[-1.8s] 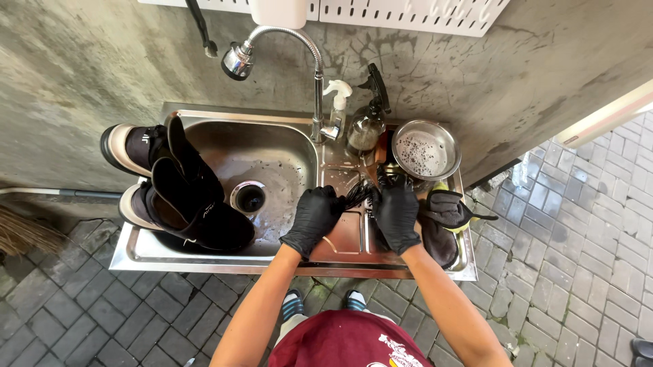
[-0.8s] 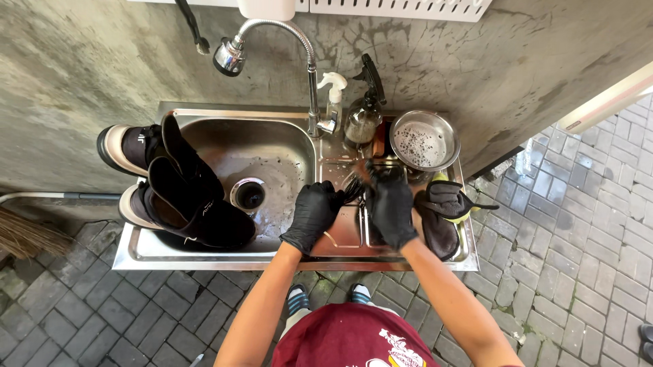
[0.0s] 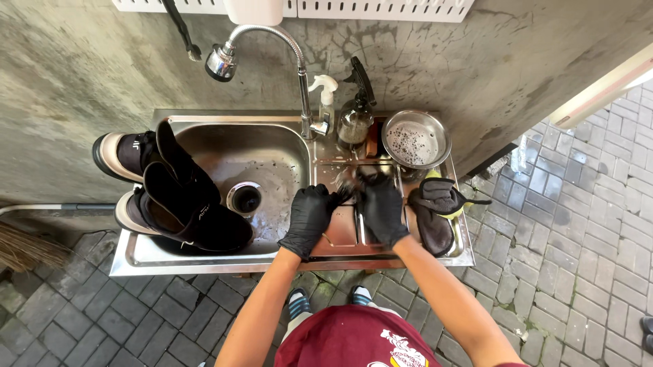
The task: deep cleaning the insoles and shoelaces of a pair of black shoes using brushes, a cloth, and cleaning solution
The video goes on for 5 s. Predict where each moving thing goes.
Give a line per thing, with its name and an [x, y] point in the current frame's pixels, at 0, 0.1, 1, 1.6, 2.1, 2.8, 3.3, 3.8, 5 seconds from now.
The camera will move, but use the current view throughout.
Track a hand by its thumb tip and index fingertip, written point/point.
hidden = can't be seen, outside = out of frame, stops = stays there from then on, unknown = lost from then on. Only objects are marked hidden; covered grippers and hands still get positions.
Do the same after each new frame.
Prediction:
wooden scrub brush: [355, 180] [369, 171] [401, 178] [395, 180] [390, 181] [340, 190] [369, 169] [359, 178] hidden
bunch of black shoelaces: [343, 194] [348, 189] [344, 193] [344, 191] [346, 189] [351, 185] [345, 185] [341, 191] [352, 183]
left hand: [337, 196]/[331, 202] [339, 205]/[335, 200] [327, 201]/[326, 203] [323, 192]/[322, 184] [329, 204]/[325, 196] [330, 194]/[326, 195] [330, 194]/[321, 198] [330, 194]/[326, 198] [351, 196]/[350, 187]
right hand: [354, 190]/[356, 172] [368, 180]/[372, 163] [350, 188]/[354, 193] [361, 183]/[361, 174] [393, 192]/[410, 192] [342, 198]/[347, 188] [370, 186]/[373, 175] [368, 193]/[371, 186] [361, 173]/[360, 171]

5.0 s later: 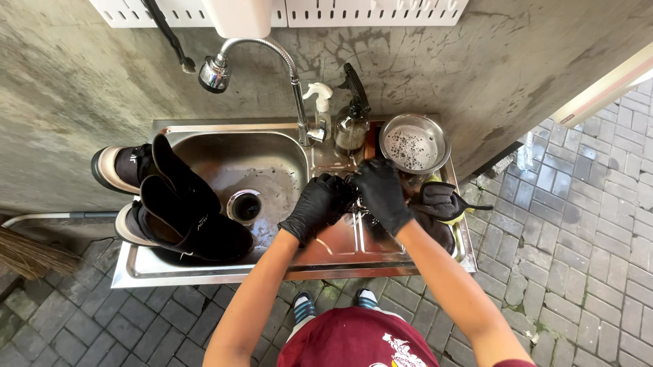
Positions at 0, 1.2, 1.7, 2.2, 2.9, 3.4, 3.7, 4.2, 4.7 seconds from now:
wooden scrub brush: hidden [388, 182] [384, 187] [351, 188] [353, 187] [370, 181] [375, 176] [368, 191] [373, 191]
bunch of black shoelaces: [348, 191] [353, 193] [344, 198] [336, 201] [336, 199] [342, 197] stops
left hand: [347, 204]/[347, 194] [356, 198]/[362, 191] [329, 196]/[321, 194] [325, 206]/[320, 209] [327, 203]/[320, 210] [327, 205]/[319, 209] [327, 205]/[319, 211] [327, 204]/[320, 209] [343, 208]/[331, 190]
right hand: [357, 181]/[356, 179] [399, 199]/[408, 201] [386, 200]/[399, 184] [352, 204]/[353, 183] [355, 204]/[354, 185] [372, 195]/[373, 180] [375, 194]/[375, 176] [374, 206]/[371, 195] [389, 193]/[389, 187]

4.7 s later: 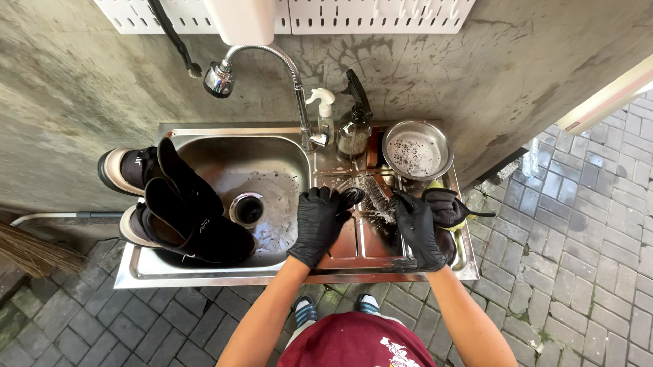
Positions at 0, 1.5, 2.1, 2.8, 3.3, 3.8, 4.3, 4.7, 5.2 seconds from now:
wooden scrub brush: [377, 194] [334, 166] stops
bunch of black shoelaces: [349, 198] [325, 201] [410, 156] [405, 141] [408, 143] [404, 143] [412, 145] [428, 137] [435, 129]
left hand: [346, 211]/[334, 192] [323, 199]/[326, 194] [373, 199]/[374, 190] [369, 209]/[368, 200] [366, 207]/[365, 198] [367, 208]/[365, 198] [384, 197]/[383, 183] [436, 149]/[421, 119] [432, 118]/[429, 116]
right hand: [393, 197]/[393, 190] [346, 177]/[344, 164] [415, 137]/[421, 128] [408, 148]/[411, 137] [409, 154]/[405, 144] [411, 151]/[406, 137] [410, 147]/[413, 136] [421, 136]/[422, 125] [453, 107]/[440, 104]

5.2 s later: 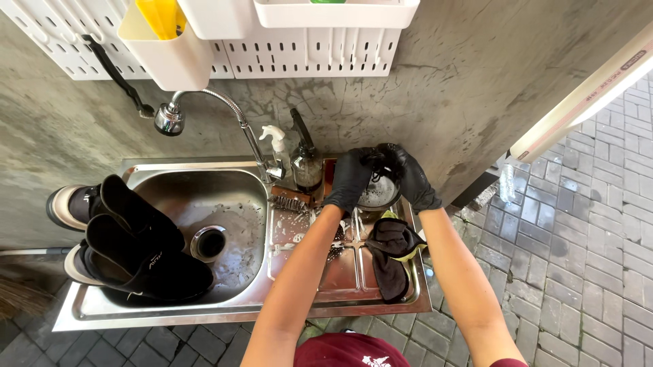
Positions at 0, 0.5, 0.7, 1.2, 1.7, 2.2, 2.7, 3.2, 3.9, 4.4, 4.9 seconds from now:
bunch of black shoelaces: [379, 165] [386, 160] [387, 161] [380, 167] [376, 178] [373, 184] [361, 178] [371, 163] [370, 165] [373, 160] [374, 154]
left hand: [376, 155]/[374, 153] [384, 140]/[383, 136] [386, 161]/[384, 154] [381, 183]/[375, 176] [373, 160]/[371, 155] [377, 186]/[380, 172] [353, 181]/[359, 172] [366, 167]/[367, 166] [367, 171]/[361, 146] [385, 153]/[374, 152] [390, 150]/[377, 139]
right hand: [391, 145]/[380, 142] [400, 141]/[377, 145] [403, 135]/[378, 141] [393, 135]/[387, 145] [380, 156]/[371, 161] [385, 156]/[372, 165] [384, 151]/[374, 156] [375, 136]/[369, 136] [380, 143]/[374, 158] [363, 150]/[358, 152] [356, 156]/[353, 151]

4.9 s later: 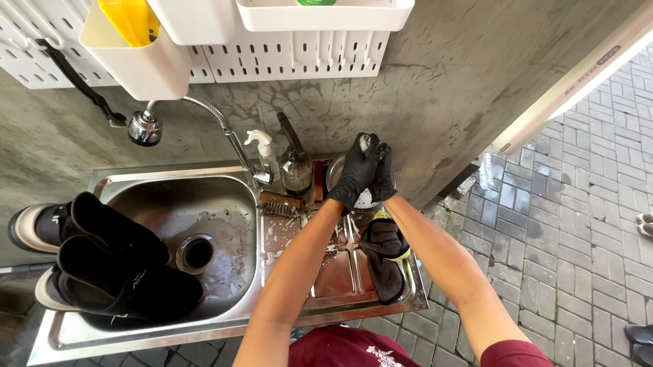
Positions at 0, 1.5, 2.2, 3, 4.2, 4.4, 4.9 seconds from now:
bunch of black shoelaces: [371, 150] [375, 152] [370, 148] [327, 205] [301, 273] [305, 257] [304, 262]
left hand: [387, 145]/[372, 134] [382, 139]/[373, 139] [380, 144]/[370, 149] [309, 193]/[309, 192] [281, 250]/[276, 233] [308, 241]/[307, 233] [297, 225]/[289, 196]
right hand: [354, 153]/[350, 148] [364, 143]/[352, 141] [389, 138]/[356, 136] [346, 185]/[322, 186] [319, 238]/[323, 230] [317, 228]/[322, 215] [321, 213]/[318, 212]

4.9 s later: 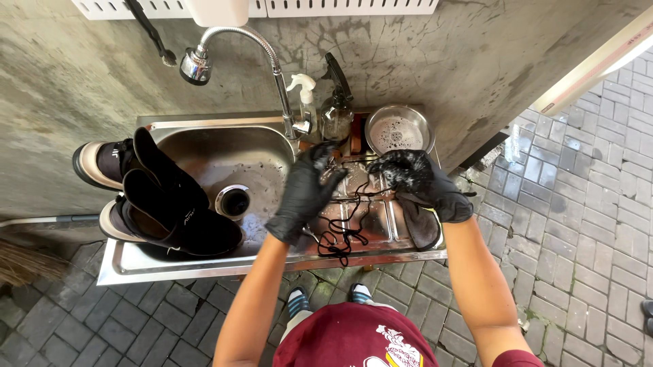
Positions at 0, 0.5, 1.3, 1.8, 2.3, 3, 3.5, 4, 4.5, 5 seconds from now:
bunch of black shoelaces: [349, 214] [343, 212] [340, 213] [351, 205] [345, 221] [325, 220] stops
dark gray and yellow-green cloth: [421, 216] [421, 216] [421, 216] [421, 216] [421, 216] [423, 198] [405, 187] [395, 192] [398, 193] [386, 195]
left hand: [350, 174]/[343, 145] [351, 113]/[355, 111] [340, 164]/[343, 168] [365, 161]/[362, 152] [340, 180]/[322, 171] [381, 181]/[388, 186] [385, 165]/[386, 168] [391, 162]/[390, 165] [391, 179]/[387, 176] [382, 162]/[383, 155]
right hand: [376, 161]/[372, 161] [343, 184]/[344, 170] [385, 159]/[381, 153] [389, 155]/[387, 146] [421, 150]/[419, 149] [431, 167]/[437, 162] [410, 150]/[405, 139] [397, 167]/[394, 150] [394, 162]/[392, 155] [387, 166]/[384, 160]

